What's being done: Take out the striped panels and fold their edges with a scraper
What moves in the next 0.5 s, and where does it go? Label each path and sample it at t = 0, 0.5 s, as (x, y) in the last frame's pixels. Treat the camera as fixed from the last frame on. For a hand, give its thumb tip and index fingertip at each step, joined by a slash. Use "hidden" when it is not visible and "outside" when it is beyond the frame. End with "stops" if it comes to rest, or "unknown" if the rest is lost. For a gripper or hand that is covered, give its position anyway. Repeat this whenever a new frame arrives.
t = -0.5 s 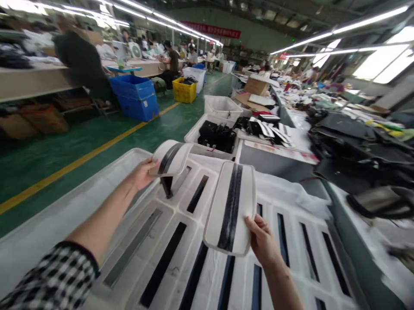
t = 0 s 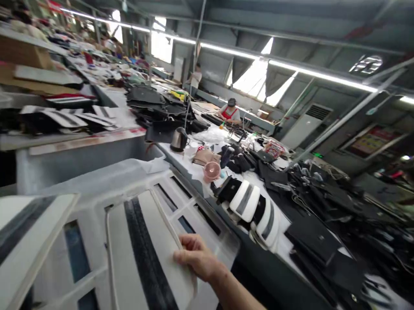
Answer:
white panel with black stripe: (148, 254) (270, 202)
right hand: (175, 258)/(169, 252) (284, 210)/(277, 205)

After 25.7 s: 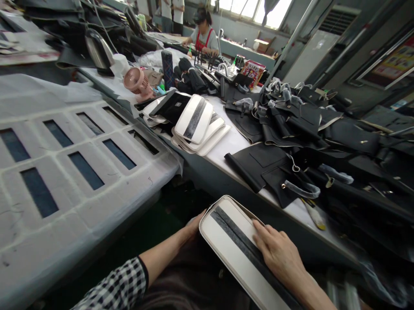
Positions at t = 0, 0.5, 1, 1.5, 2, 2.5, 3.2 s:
white panel with black stripe: (249, 254) (257, 253) (261, 256) (266, 260) stops
white slotted tray mold: hidden hidden (260, 254) (267, 258) stops
right hand: (255, 236)/(251, 224) (221, 237)/(220, 213) (218, 229)/(217, 210) stops

